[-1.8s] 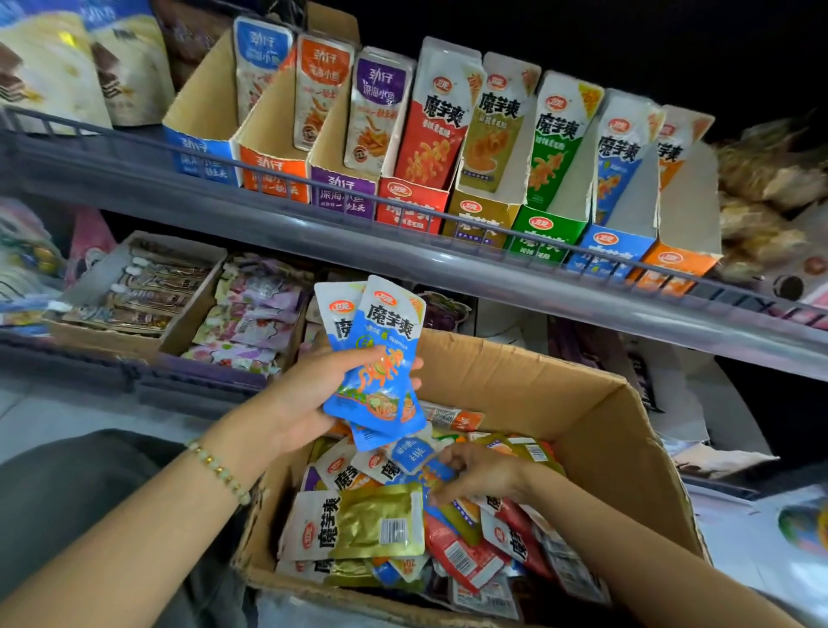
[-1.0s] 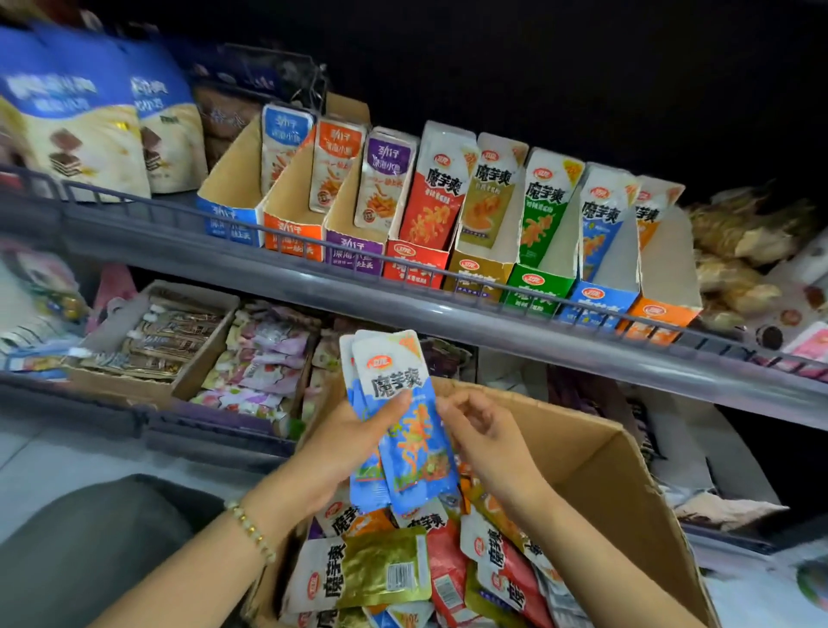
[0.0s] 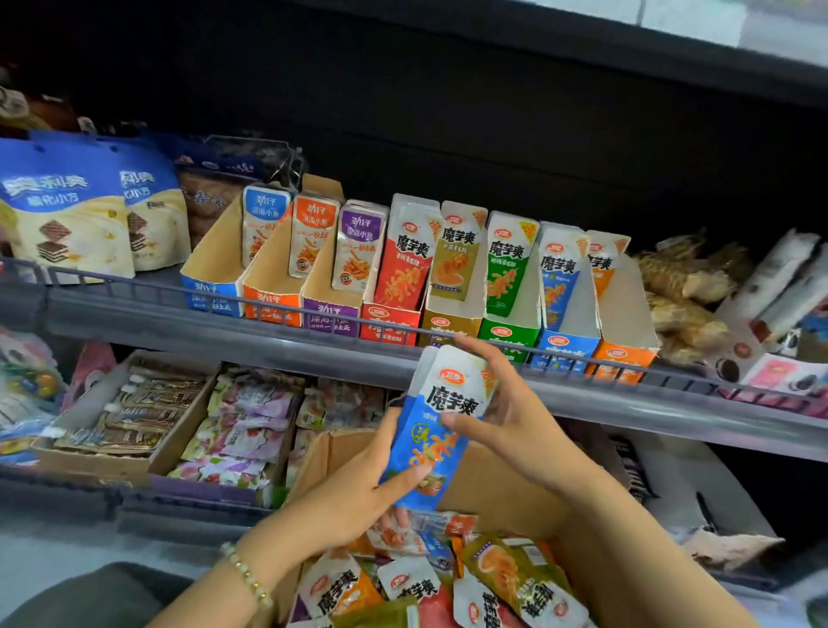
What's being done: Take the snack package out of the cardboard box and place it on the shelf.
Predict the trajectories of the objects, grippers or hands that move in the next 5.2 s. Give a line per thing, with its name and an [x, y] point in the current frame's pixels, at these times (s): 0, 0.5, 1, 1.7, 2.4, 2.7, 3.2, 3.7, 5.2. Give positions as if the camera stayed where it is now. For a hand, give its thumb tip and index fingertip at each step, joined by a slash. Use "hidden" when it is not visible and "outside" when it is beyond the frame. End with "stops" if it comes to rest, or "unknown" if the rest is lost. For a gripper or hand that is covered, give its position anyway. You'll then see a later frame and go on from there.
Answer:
blue konjac snack packets: [437, 425] [570, 352] [617, 262] [559, 289] [558, 285] [564, 281] stops
gold konjac snack packets: hidden hidden hidden hidden hidden hidden [510, 571] [464, 552] [398, 522]
left hand: [437, 464]/[429, 403] [562, 371]/[566, 325] [567, 325]/[564, 298] [561, 332]/[547, 339] [561, 332]/[557, 326] [546, 353]/[549, 316] [428, 550]/[411, 517] [451, 559]/[431, 517] [439, 491]/[430, 486]
right hand: [443, 419]/[454, 337] [583, 354]/[601, 295] [621, 263]/[659, 218] [560, 288]/[566, 241] [560, 280]/[565, 216] [586, 297]/[599, 238] [495, 575]/[488, 531] [484, 603]/[488, 571] [489, 498]/[481, 480]

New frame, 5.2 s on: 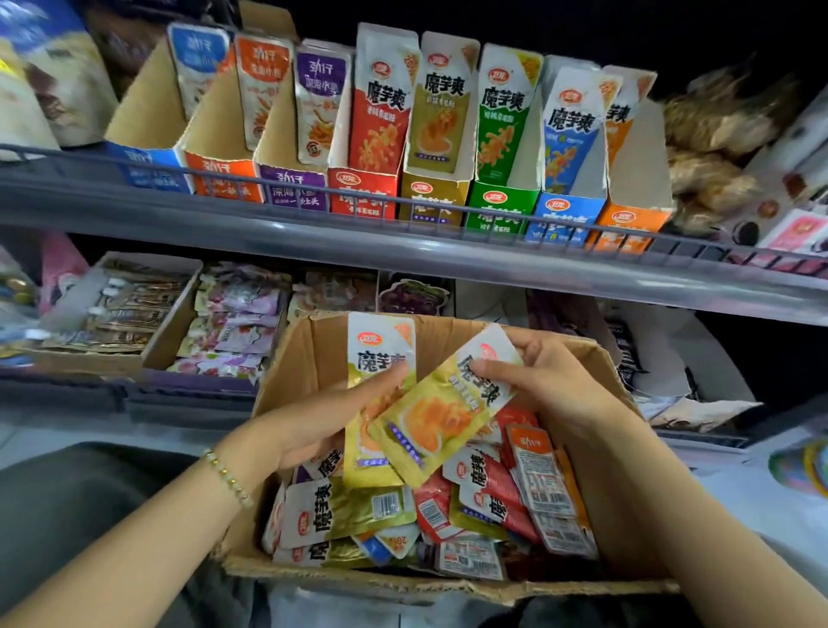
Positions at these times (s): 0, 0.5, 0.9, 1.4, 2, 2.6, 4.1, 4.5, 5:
gold konjac snack packets: [380, 395] [298, 351] [291, 355] [322, 349] [388, 308] [406, 280] [442, 127] [441, 113] [440, 110]
left hand: [418, 361]/[414, 363] [313, 353]/[338, 329] [292, 323]/[321, 324] [330, 292]/[327, 297] [373, 333]/[366, 303] [392, 311]/[390, 255] [431, 170]/[418, 176] [431, 175]/[408, 183] [430, 176]/[409, 184]
right hand: [473, 369]/[466, 354] [362, 473]/[360, 446] [385, 425]/[379, 413] [363, 296]/[311, 319] [391, 277]/[375, 265] [416, 274]/[412, 217] [440, 114]/[430, 46] [441, 89]/[429, 31] [444, 86]/[429, 6]

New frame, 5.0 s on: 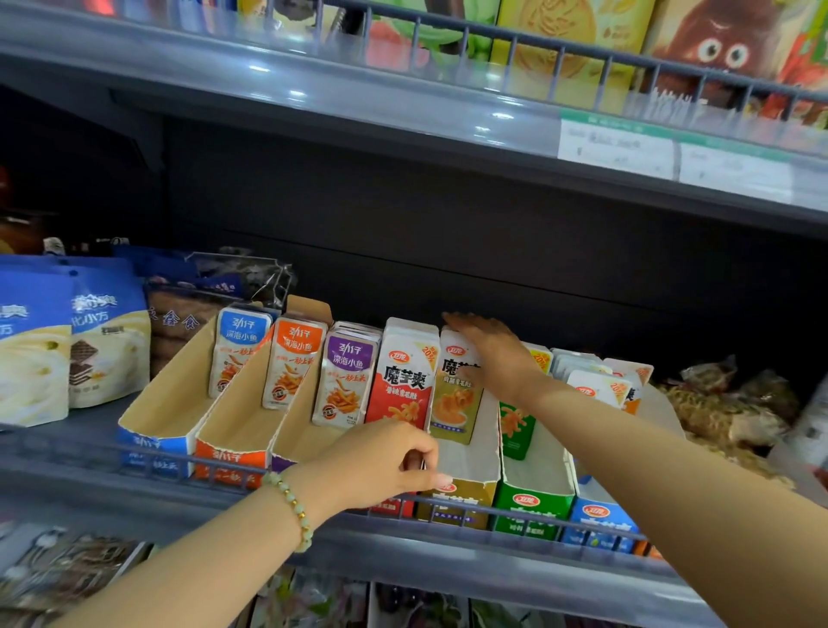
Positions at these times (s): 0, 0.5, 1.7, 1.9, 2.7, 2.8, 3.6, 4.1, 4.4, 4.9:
left hand: [455, 479]/[431, 482] [410, 579]/[406, 496] outside outside outside outside outside outside outside outside
right hand: [460, 366]/[447, 307] [477, 487]/[462, 424] outside outside outside outside outside outside outside outside

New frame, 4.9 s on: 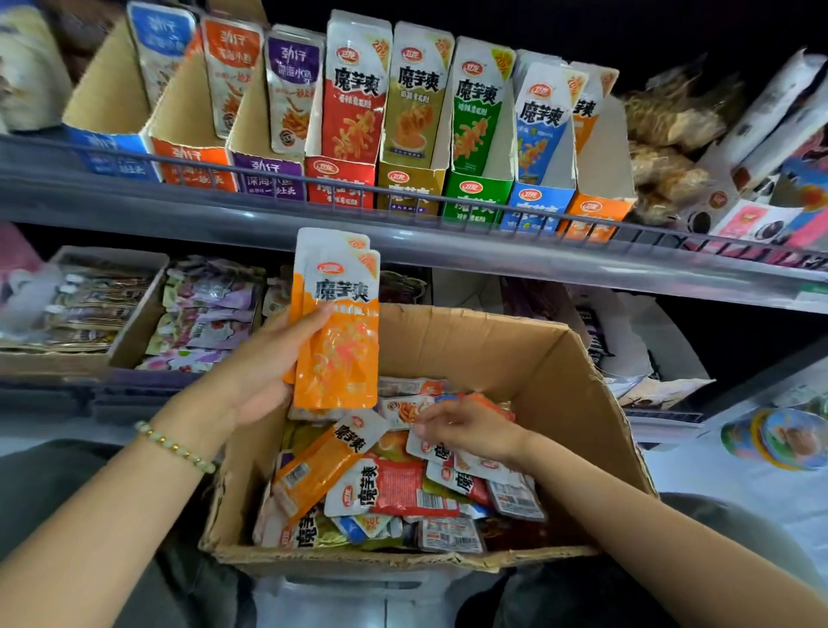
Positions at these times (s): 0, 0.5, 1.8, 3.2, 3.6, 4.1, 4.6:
orange konjac snack packets: [336, 326] [286, 304] [441, 346] [636, 123] [582, 153] [571, 136] [589, 121]
left hand: [335, 307]/[348, 298] [302, 300]/[324, 283] [446, 368]/[440, 327] [604, 168]/[589, 167] [599, 188]/[577, 192] [596, 194]/[574, 195] [574, 210]/[570, 172]
right hand: [416, 428]/[417, 423] [373, 387]/[368, 387] [456, 327]/[440, 312] [657, 114]/[683, 64] [593, 137]/[589, 75] [578, 117]/[580, 55] [614, 124]/[626, 70]

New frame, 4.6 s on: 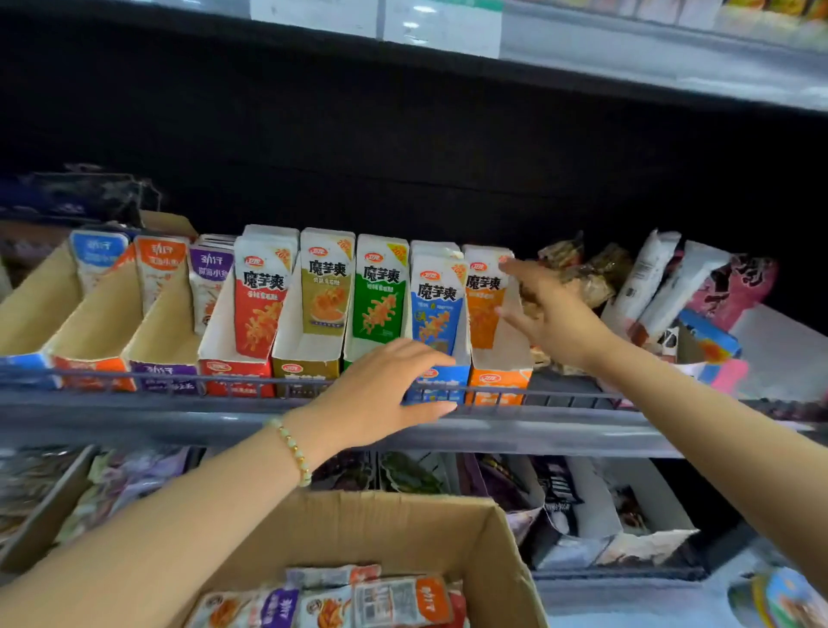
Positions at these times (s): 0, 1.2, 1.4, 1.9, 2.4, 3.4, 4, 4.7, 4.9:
small white and orange fish snack packets: [401, 602] outside outside [419, 581] [399, 572] [231, 542] [229, 541] [281, 556] [293, 558]
left hand: [456, 401]/[457, 355] [341, 598]/[335, 582] [335, 602]/[334, 601] outside [301, 572]/[300, 574] [250, 541]/[256, 513] [249, 534]/[255, 507] [268, 552]/[276, 499] [283, 562]/[291, 488]
right hand: [496, 307]/[501, 260] outside [410, 614]/outside [435, 554]/[428, 548] [419, 515]/[412, 525] [355, 627]/[360, 594] [368, 593]/[373, 572] [322, 541]/[341, 500] [317, 515]/[325, 489]

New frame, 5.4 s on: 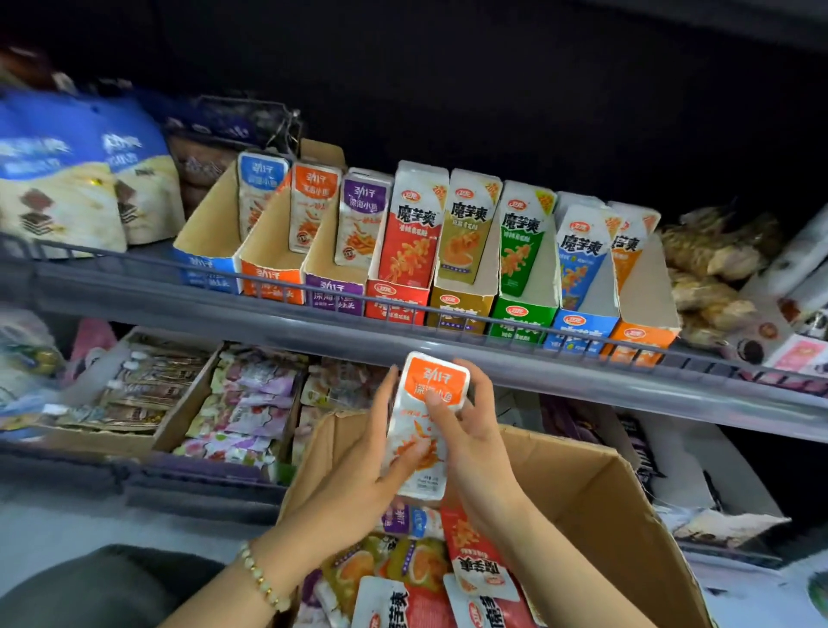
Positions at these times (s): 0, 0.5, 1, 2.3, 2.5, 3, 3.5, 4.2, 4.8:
small white and orange fish snack packets: [424, 425] [351, 335] [296, 164] [302, 213] stops
small silver and orange snack packet: hidden hidden hidden hidden hidden hidden hidden [345, 607] [466, 522]
left hand: [427, 435]/[405, 372] [346, 350]/[344, 318] [243, 212]/[239, 189] [257, 242]/[249, 251] [258, 241]/[250, 250] [261, 313]/[278, 287] [333, 487]/[322, 417] [329, 488]/[322, 426] [345, 439]/[338, 393]
right hand: [427, 394]/[445, 364] [356, 319]/[356, 288] [310, 150]/[322, 131] [309, 208]/[288, 152] [308, 206]/[287, 150] [298, 225]/[295, 171] [389, 519]/[393, 494] [345, 605]/[366, 609] [457, 519]/[456, 500]

